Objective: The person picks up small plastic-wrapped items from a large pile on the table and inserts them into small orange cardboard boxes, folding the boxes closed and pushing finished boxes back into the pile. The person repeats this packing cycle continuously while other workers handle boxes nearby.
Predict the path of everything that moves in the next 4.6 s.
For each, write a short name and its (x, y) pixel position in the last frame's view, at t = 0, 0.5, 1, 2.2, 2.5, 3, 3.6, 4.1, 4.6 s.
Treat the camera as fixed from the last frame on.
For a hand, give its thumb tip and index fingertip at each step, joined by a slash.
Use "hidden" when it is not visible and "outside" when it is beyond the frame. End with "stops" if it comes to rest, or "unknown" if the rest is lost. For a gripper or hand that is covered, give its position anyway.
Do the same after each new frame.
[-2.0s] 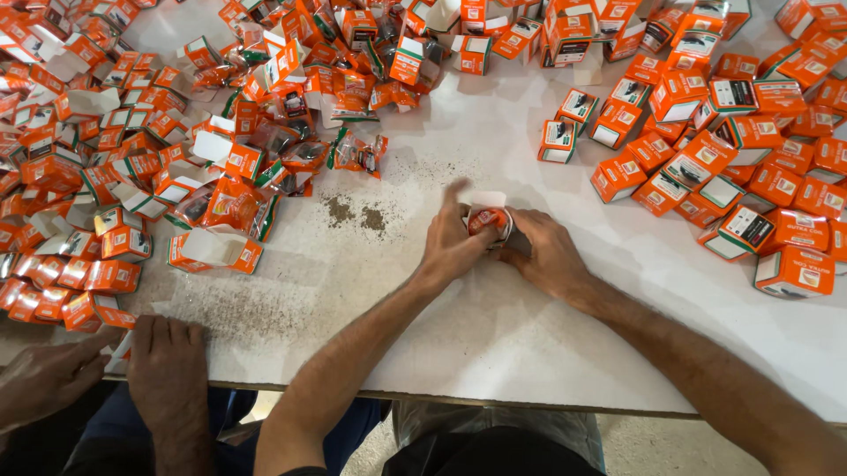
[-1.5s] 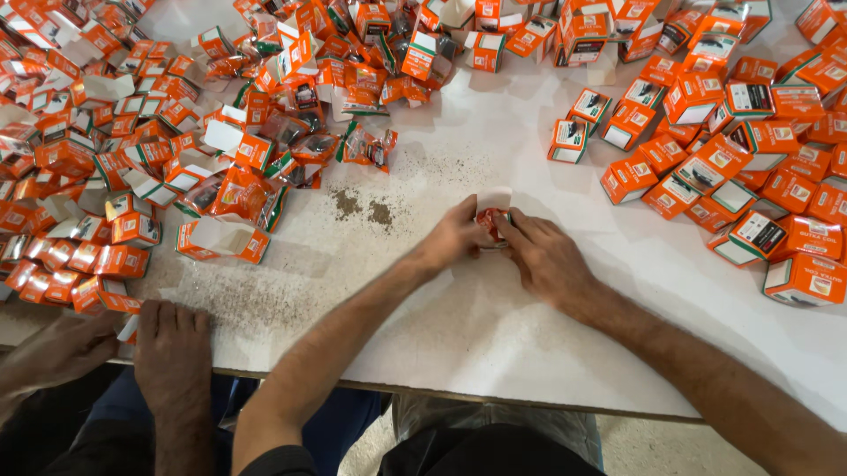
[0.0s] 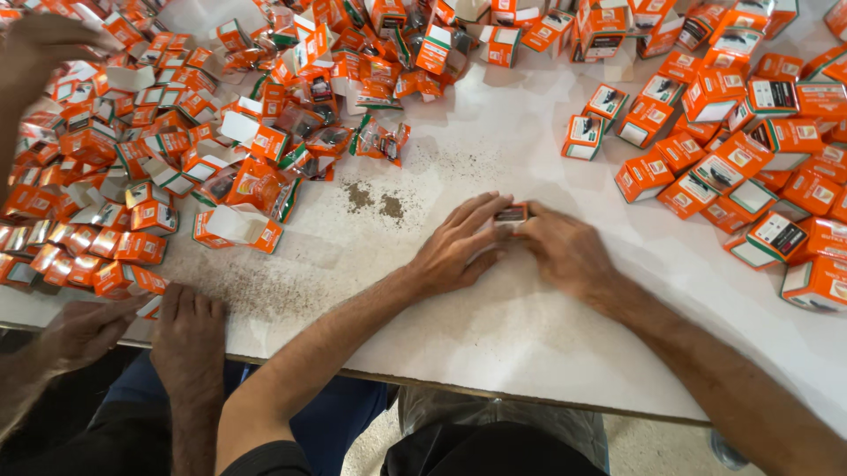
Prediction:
small orange cardboard box: (511, 216) (676, 91) stops
small orange cardboard box: (463, 11) (457, 9) (534, 198) (530, 209) (535, 215) (518, 216) (517, 218) (519, 224) (553, 190)
orange plastic-wrapped item: (380, 139) (380, 139) (380, 139) (532, 219) (531, 212) (523, 202) hidden hidden hidden
left hand: (497, 255)/(508, 230) (455, 55)/(422, 15) (457, 182)/(472, 152) (523, 235)/(522, 211) (522, 210)/(524, 196) (510, 208)/(506, 205) (511, 209)/(517, 194) (514, 232)/(517, 213) (506, 242)/(507, 210)
right hand: (526, 238)/(522, 223) (514, 255)/(512, 211) (528, 228)/(545, 182) (520, 244)/(524, 199) (518, 244)/(526, 207) (521, 242)/(520, 202) (522, 242)/(521, 208) (522, 242)/(528, 210) (554, 213)/(548, 202)

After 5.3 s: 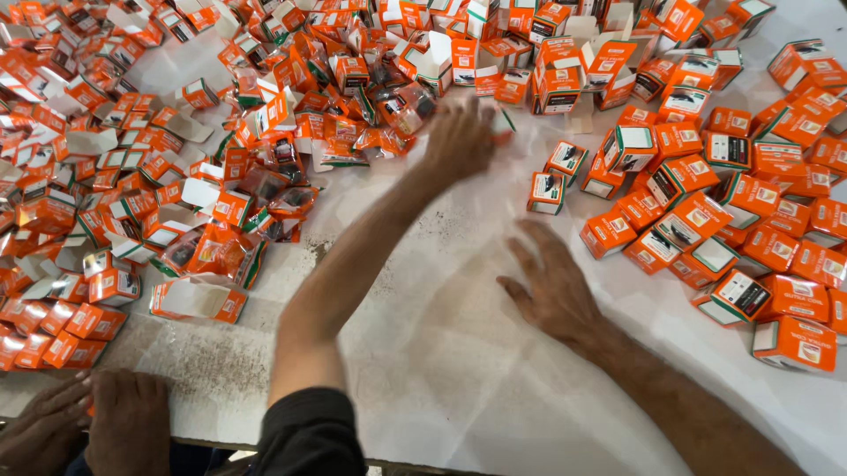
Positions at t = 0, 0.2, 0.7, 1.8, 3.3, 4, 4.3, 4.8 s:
small orange cardboard box: (496, 126) (522, 252) (499, 246) (499, 272) (491, 268) (499, 251) (567, 204) (567, 204)
orange plastic-wrapped item: (388, 140) (388, 140) (423, 183) (486, 269) hidden hidden hidden hidden
left hand: (486, 147)/(484, 118) (502, 246)/(504, 224) (416, 210)/(428, 166) (499, 271)/(495, 261) (497, 282)/(499, 249) (487, 285)/(485, 266) (504, 165)/(505, 143) (564, 110)/(550, 74)
right hand: (500, 282)/(512, 238) (507, 272)/(533, 218) (505, 268)/(516, 226) (501, 291)/(504, 255) (498, 282)/(516, 246) (515, 261)/(522, 225) (502, 276)/(496, 245) (499, 286)/(497, 255)

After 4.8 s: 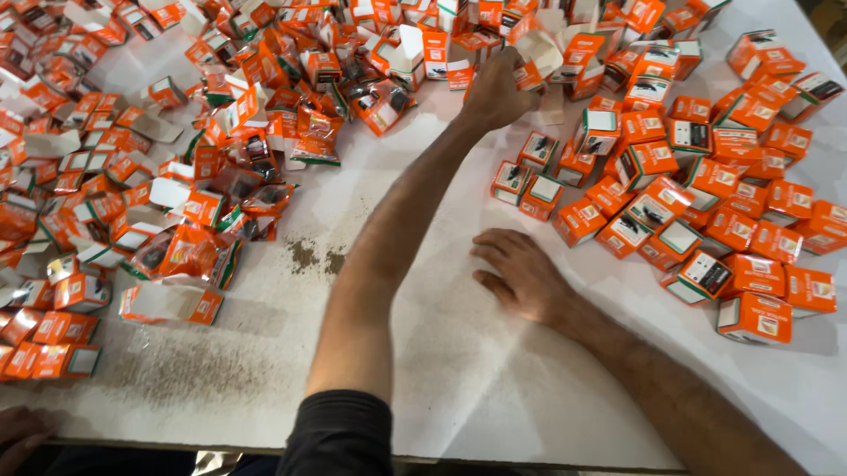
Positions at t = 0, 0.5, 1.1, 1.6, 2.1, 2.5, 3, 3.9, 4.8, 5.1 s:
small orange cardboard box: (532, 69) (484, 221) (466, 237) (467, 251) (461, 252) (457, 255) (459, 259) (458, 266) (593, 149) (584, 151)
orange plastic-wrapped item: hidden hidden (418, 178) (464, 243) (462, 245) (460, 245) hidden hidden hidden hidden
orange plastic-wrapped item: (381, 106) (381, 106) (408, 157) (397, 170) stops
left hand: (538, 101)/(523, 66) (426, 147)/(455, 98) (418, 189)/(417, 165) (461, 262)/(462, 235) (457, 234)/(440, 215) (443, 237)/(456, 233) (450, 256)/(458, 242) (457, 273)/(449, 264) (459, 192)/(456, 174) (472, 96)/(482, 74)
right hand: (479, 278)/(476, 247) (493, 246)/(498, 207) (484, 253)/(486, 207) (481, 263)/(474, 222) (475, 265)/(474, 220) (474, 267)/(463, 241) (474, 271)/(474, 249) (470, 279)/(458, 261) (499, 242)/(501, 211) (483, 267)/(475, 235)

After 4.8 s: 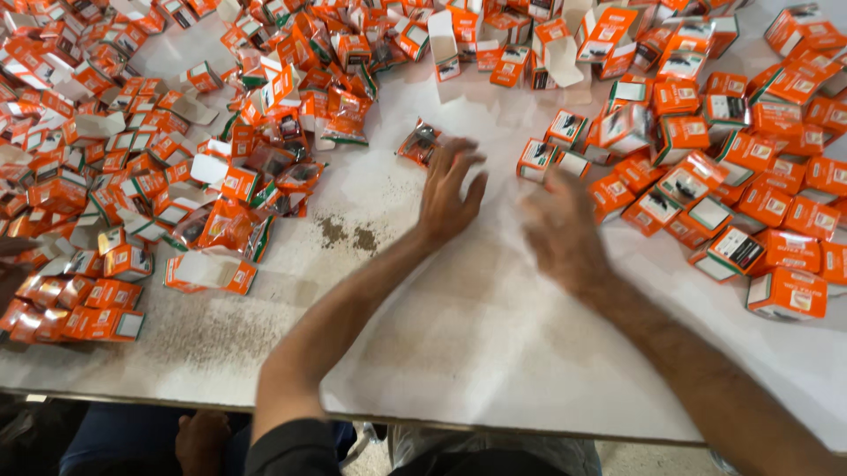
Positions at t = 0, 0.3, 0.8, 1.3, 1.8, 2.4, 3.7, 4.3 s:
orange plastic-wrapped item: (420, 144) (420, 144) (449, 156) (461, 213) (501, 243) (495, 230) (492, 233) hidden
small orange cardboard box: (510, 66) (512, 67) (512, 204) (499, 223) (503, 231) (507, 234) (495, 236) (494, 234)
left hand: (483, 176)/(480, 158) (497, 82)/(508, 60) (450, 158)/(466, 123) (457, 222)/(454, 196) (494, 249)/(494, 219) (504, 225)/(478, 198) (491, 216)/(496, 209) (498, 245)/(496, 229)
right hand: (524, 223)/(526, 192) (506, 250)/(499, 216) (511, 234)/(525, 189) (502, 254)/(510, 217) (504, 262)/(508, 228) (503, 263)/(510, 228) (507, 257)/(505, 230) (505, 253)/(525, 227)

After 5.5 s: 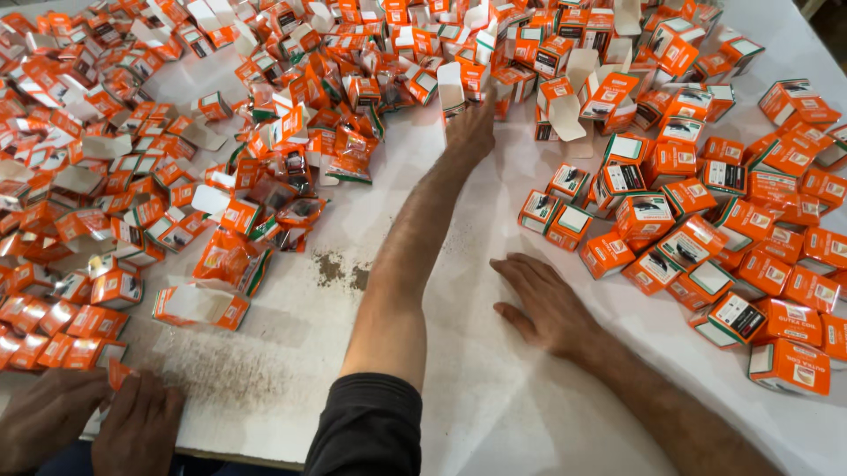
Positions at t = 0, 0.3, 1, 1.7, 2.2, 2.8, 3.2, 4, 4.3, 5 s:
small orange cardboard box: (495, 103) (505, 202) (459, 252) (501, 278) (485, 278) (472, 277) (468, 283) (471, 294) (462, 296) (564, 256)
orange plastic-wrapped item: (302, 213) (302, 213) (293, 184) (481, 280) (471, 272) (474, 267) hidden hidden hidden hidden
left hand: (488, 125)/(493, 81) (488, 215)/(491, 197) (330, 198)/(316, 186) (472, 284)/(470, 275) (481, 270)/(481, 264) (469, 252)/(463, 254) (464, 258)/(470, 254) (470, 284)/(475, 272) (475, 282)/(473, 273) (285, 218)/(253, 203)
right hand: (500, 307)/(499, 262) (513, 281)/(554, 221) (467, 301)/(492, 219) (483, 293)/(485, 261) (479, 295)/(484, 252) (476, 294)/(484, 249) (477, 294)/(473, 266) (479, 293)/(484, 266) (480, 291)/(481, 264) (502, 255)/(519, 217)

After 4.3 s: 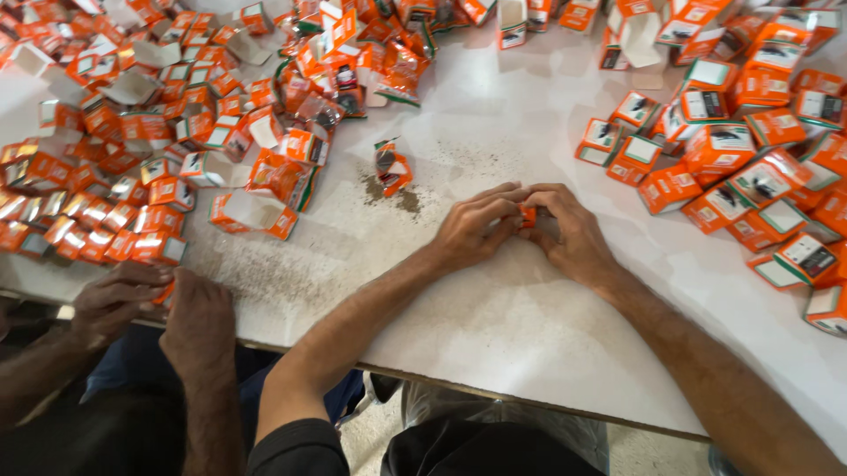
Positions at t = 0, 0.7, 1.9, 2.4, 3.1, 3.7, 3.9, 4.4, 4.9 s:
small orange cardboard box: (525, 216) (678, 143) stops
orange plastic-wrapped item: (392, 168) (392, 168) (530, 224) (529, 221) (517, 215) hidden hidden hidden hidden
small orange cardboard box: (304, 145) (295, 143) (535, 213) (539, 223) (520, 223) (525, 228) (521, 230) (531, 230) (782, 91)
left hand: (518, 221)/(517, 211) (324, 146)/(293, 128) (516, 237)/(533, 219) (526, 219)/(530, 205) (500, 227)/(518, 209) (509, 227)/(529, 206) (514, 246)/(528, 212) (519, 251)/(519, 234) (499, 226)/(502, 201)
right hand: (522, 231)/(527, 202) (553, 191)/(578, 150) (527, 249)/(528, 212) (515, 249)/(524, 214) (517, 248)/(524, 219) (515, 247)/(545, 208) (520, 245)/(545, 210) (519, 249)/(539, 210) (602, 180)/(651, 126)

